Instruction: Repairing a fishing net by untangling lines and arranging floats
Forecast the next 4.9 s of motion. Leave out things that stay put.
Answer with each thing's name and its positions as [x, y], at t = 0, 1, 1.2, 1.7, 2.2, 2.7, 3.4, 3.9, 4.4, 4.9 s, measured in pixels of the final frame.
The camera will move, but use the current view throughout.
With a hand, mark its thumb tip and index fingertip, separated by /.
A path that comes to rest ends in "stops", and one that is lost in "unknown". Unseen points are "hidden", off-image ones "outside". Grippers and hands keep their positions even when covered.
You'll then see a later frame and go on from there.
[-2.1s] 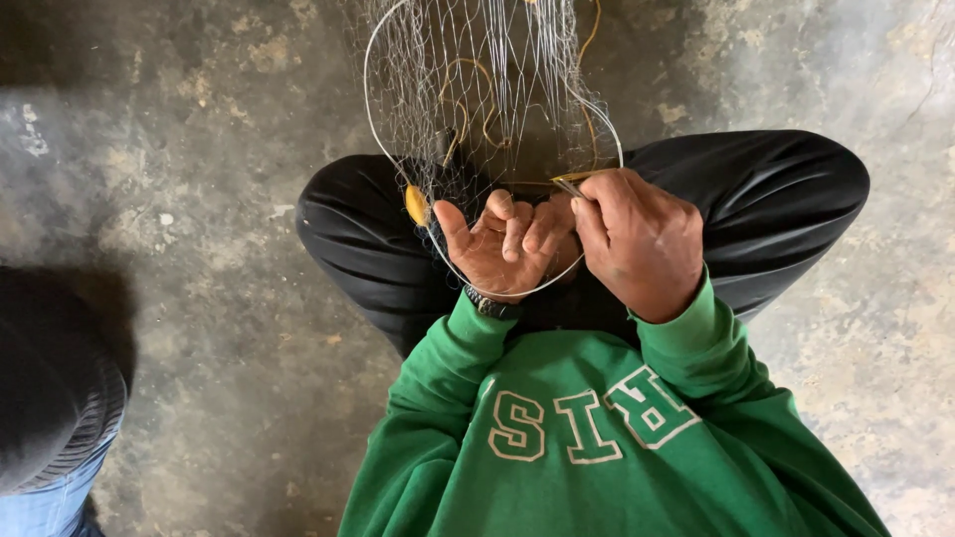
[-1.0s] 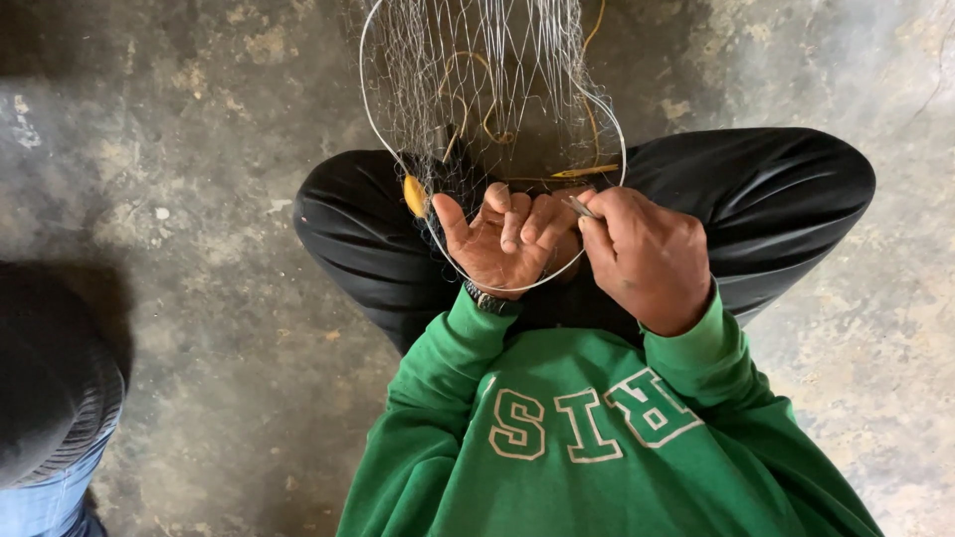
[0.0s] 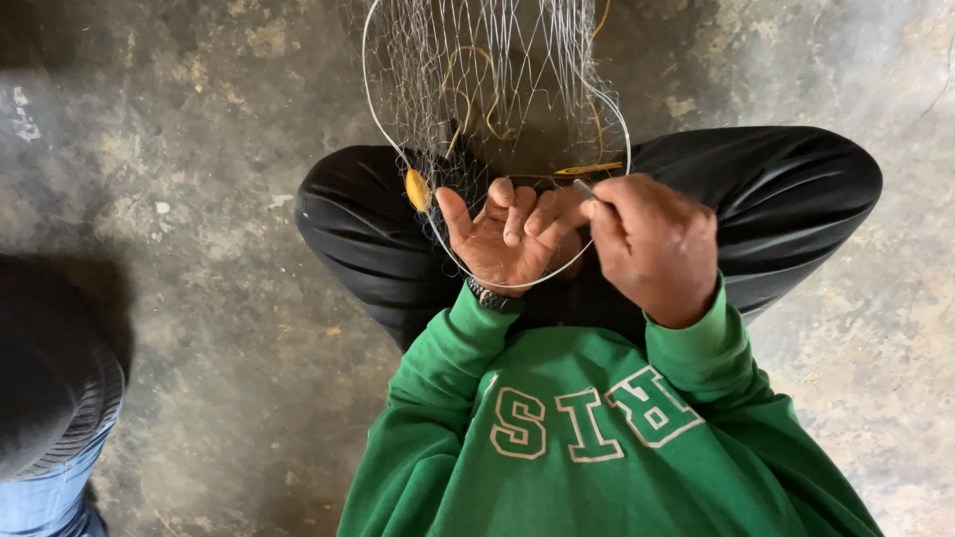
fishing net with white line and yellow floats: [492, 104] [491, 107] [490, 106] [490, 106] [492, 107] [490, 108] [488, 98] [534, 103] [552, 105] [573, 94]
red-handled scissors: [591, 195] [568, 207] [567, 205] [580, 207] [572, 215] [570, 214] [620, 238] [697, 262] [714, 249] [709, 241]
left hand: [439, 195]/[500, 203] [442, 195]/[506, 195] [445, 194]/[508, 195] [445, 191]/[507, 190] [442, 194]/[521, 185] [449, 191]/[523, 180] [446, 179]/[511, 176] [448, 188]/[512, 179] [513, 216]/[520, 195] [449, 195]/[519, 174]
right hand: [594, 193]/[598, 203] [581, 202]/[591, 215] [580, 201]/[586, 217] [596, 194]/[604, 209] [597, 210]/[586, 205] [595, 209]/[580, 204] [651, 206]/[636, 209] [745, 237]/[729, 241] [756, 224]/[743, 224] [758, 209]/[741, 214]

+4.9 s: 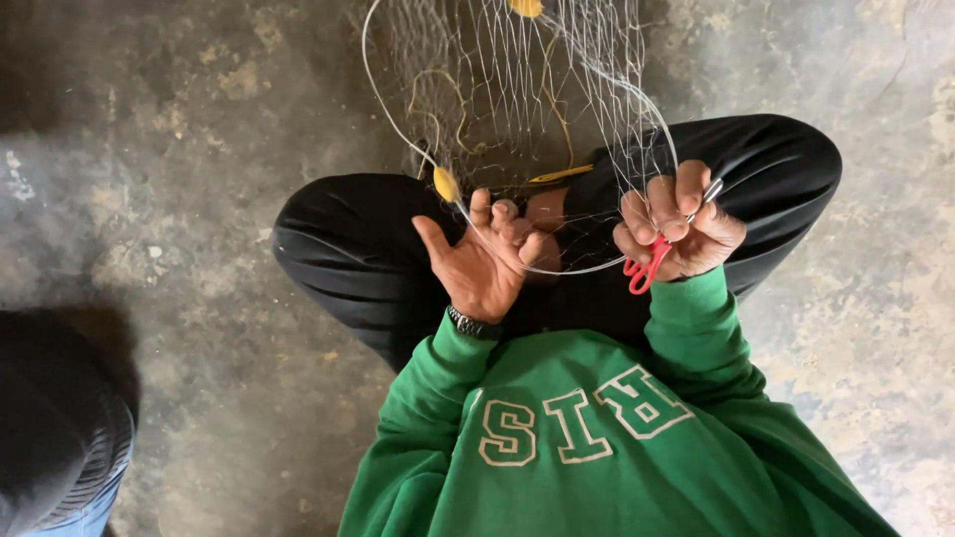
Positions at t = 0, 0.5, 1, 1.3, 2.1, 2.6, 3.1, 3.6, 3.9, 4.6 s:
fishing net with white line and yellow floats: [522, 112] [497, 117] [489, 122] [479, 119] [488, 122] [487, 121] [475, 108] [473, 106] [455, 98] [443, 94]
red-handled scissors: [668, 240] [664, 241] [647, 224] [633, 207] [557, 250] [560, 241] [621, 243] [646, 232] [623, 229] [627, 229]
left hand: [420, 218]/[482, 192] [512, 232]/[486, 202] [517, 242]/[495, 225] [529, 236]/[498, 235] [544, 246]/[506, 242] [543, 239]/[503, 238] [512, 226]/[492, 226] [460, 206]/[452, 204] [411, 211]/[407, 213] [405, 206]/[396, 206]
right hand: [710, 205]/[696, 211] [705, 209]/[689, 212] [687, 194]/[670, 197] [637, 195]/[642, 184] [561, 256]/[561, 249] [566, 249]/[554, 241] [654, 220]/[634, 217] [690, 200]/[674, 207] [658, 200]/[644, 207] [662, 192]/[643, 200]

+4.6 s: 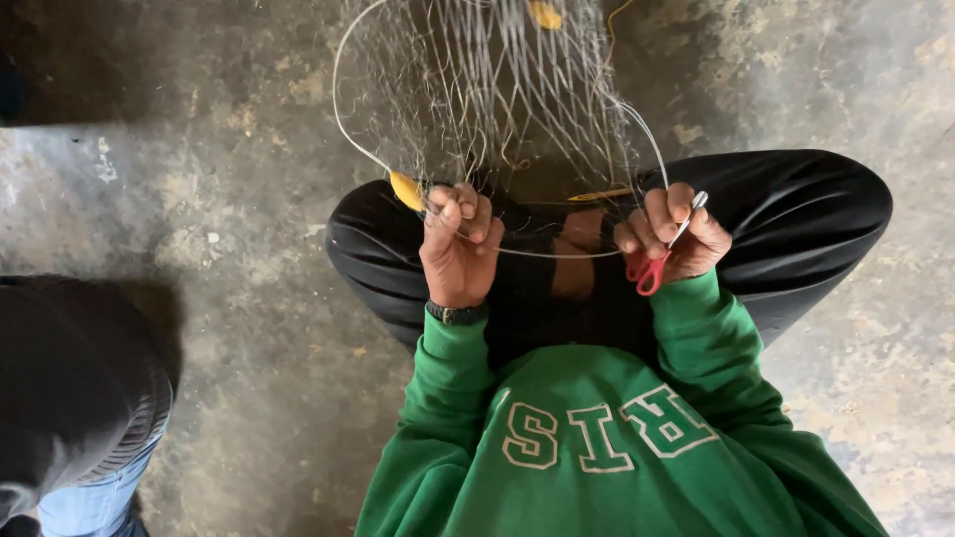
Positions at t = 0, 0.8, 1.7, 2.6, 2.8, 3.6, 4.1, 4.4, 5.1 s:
fishing net with white line and yellow floats: [501, 107] [485, 108] [486, 100] [496, 103] [494, 103] [488, 107] [479, 106] [468, 107] [467, 106]
red-handled scissors: [667, 248] [657, 252] [652, 249] [651, 253] [653, 255] [642, 252] [623, 241] [652, 153] [556, 159]
yellow netting needle: [600, 195] [600, 195] [600, 195] [600, 195] [600, 195] [600, 195] [600, 195] [600, 195] [631, 177]
left hand: [455, 208]/[447, 207] [455, 202]/[436, 191] [491, 186]/[460, 170] [494, 199]/[462, 177] [499, 200]/[465, 179] [483, 203]/[449, 184] [485, 195]/[447, 185] [471, 192]/[437, 190] [487, 202]/[452, 195]
right hand: [704, 215]/[685, 220] [698, 217]/[679, 225] [683, 215]/[665, 223] [684, 212]/[664, 219] [684, 213]/[664, 221] [677, 214]/[658, 219] [657, 194]/[641, 205] [685, 103]/[692, 116] [578, 159]/[591, 178]

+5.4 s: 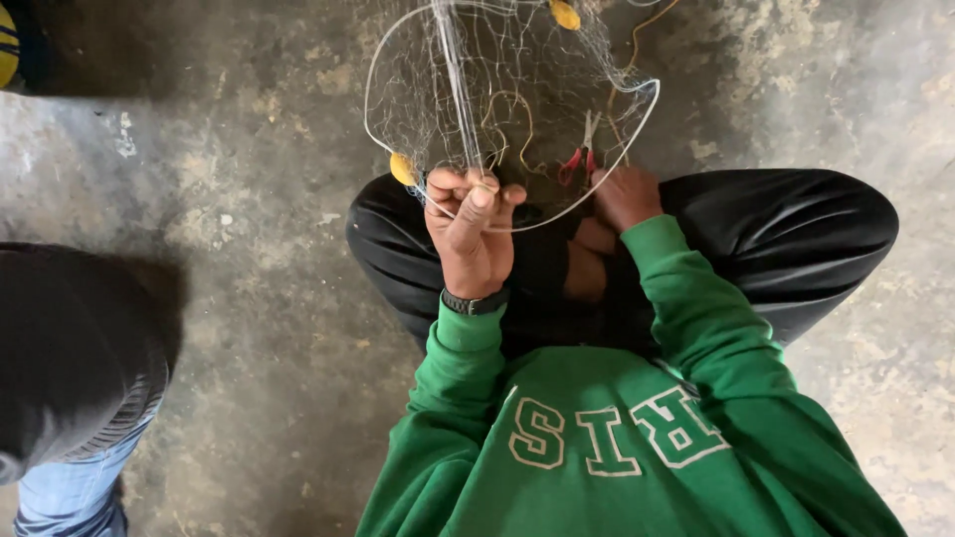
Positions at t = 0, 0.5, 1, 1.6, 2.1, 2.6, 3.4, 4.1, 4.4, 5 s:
fishing net with white line and yellow floats: [489, 97] [482, 86] [503, 84] [523, 100] [517, 99] [510, 93] [523, 91] [536, 90] [534, 95] [516, 97]
yellow netting needle: [663, 172] [688, 160] [559, 175] [624, 209] [628, 204] [733, 236] [612, 171] [598, 152] [640, 134] [689, 140]
left hand: [486, 190]/[463, 184] [483, 181]/[458, 186] [507, 192]/[479, 192] [513, 189]/[481, 188] [524, 197]/[491, 200] [529, 200]/[494, 204] [535, 205]/[508, 183] [575, 194]/[542, 180] [561, 193]/[532, 196] [525, 181]/[513, 189]
right hand: [598, 182]/[604, 189] [683, 170]/[683, 170] [568, 171]/[570, 171] [618, 212]/[613, 210] [620, 202]/[615, 201] [734, 235]/[725, 207] [627, 158]/[615, 152] [621, 139]/[623, 130] [669, 121]/[670, 101] [709, 128]/[699, 120]

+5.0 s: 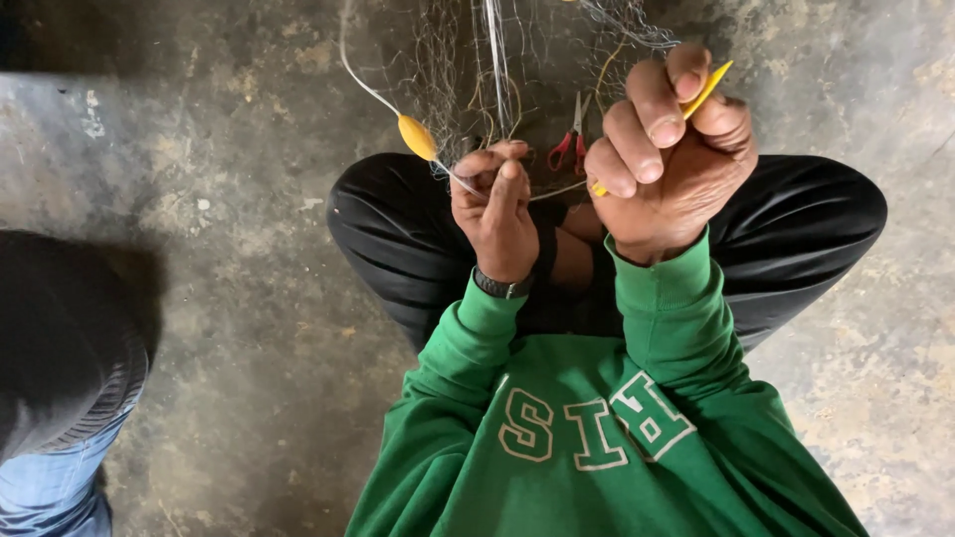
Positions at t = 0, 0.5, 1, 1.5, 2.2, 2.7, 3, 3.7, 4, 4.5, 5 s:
fishing net with white line and yellow floats: [500, 75] [518, 78] [522, 84] [511, 83] [524, 82] [521, 85] [514, 88] [520, 85] stops
yellow netting needle: [679, 116] [588, 126] [644, 135] [686, 137] [671, 131] [686, 149] [715, 145] [768, 154] [716, 217] [611, 220] [612, 219]
left hand: [510, 165]/[498, 173] [527, 181]/[504, 171] [546, 192]/[505, 173] [545, 200]/[502, 205] [563, 241]/[533, 201] [550, 199]/[518, 204] [539, 197]/[510, 204] [543, 186]/[522, 200] [557, 190]/[524, 188] stops
right hand: [701, 107]/[690, 98] [553, 139]/[545, 116] [601, 139]/[615, 160] [729, 105]/[665, 102] [737, 96]/[662, 112] [711, 129]/[665, 134] [661, 143]/[660, 136] [694, 127]/[697, 133] [705, 146]/[689, 156] [569, 182]/[568, 182] [577, 184]/[574, 190]

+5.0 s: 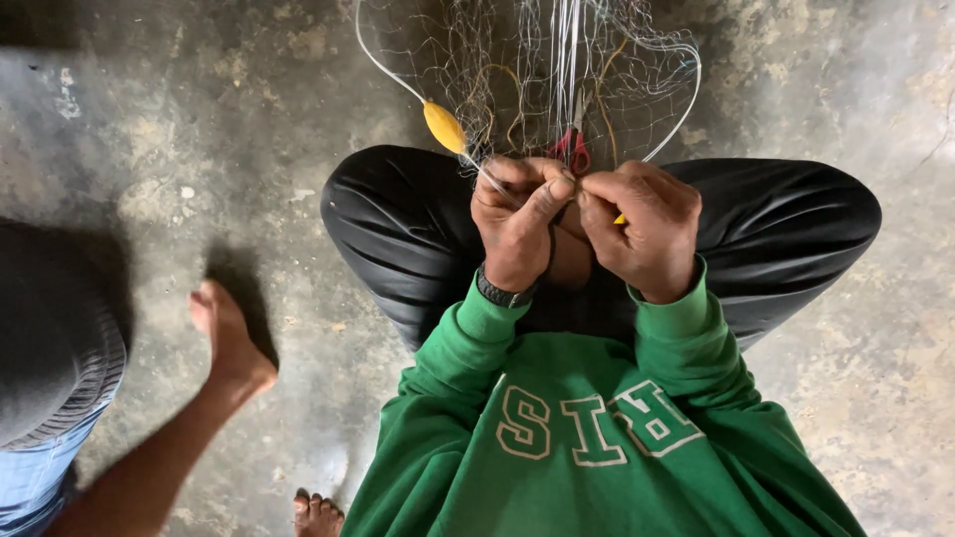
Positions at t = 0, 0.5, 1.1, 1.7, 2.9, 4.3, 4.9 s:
yellow netting needle: [621, 219] [675, 214] [700, 210] [708, 208] [719, 204] [555, 182] [602, 181]
left hand: [567, 186]/[531, 180] [566, 183]/[519, 190] [564, 183]/[514, 183] [558, 185]/[507, 184] [551, 183]/[497, 188] [561, 194]/[518, 204] [533, 179]/[497, 191]
right hand: [587, 182]/[583, 189] [625, 182]/[622, 188] [648, 179]/[650, 190] [656, 176]/[660, 189] [673, 177]/[674, 185] [559, 177]/[561, 173] [617, 167]/[611, 171]

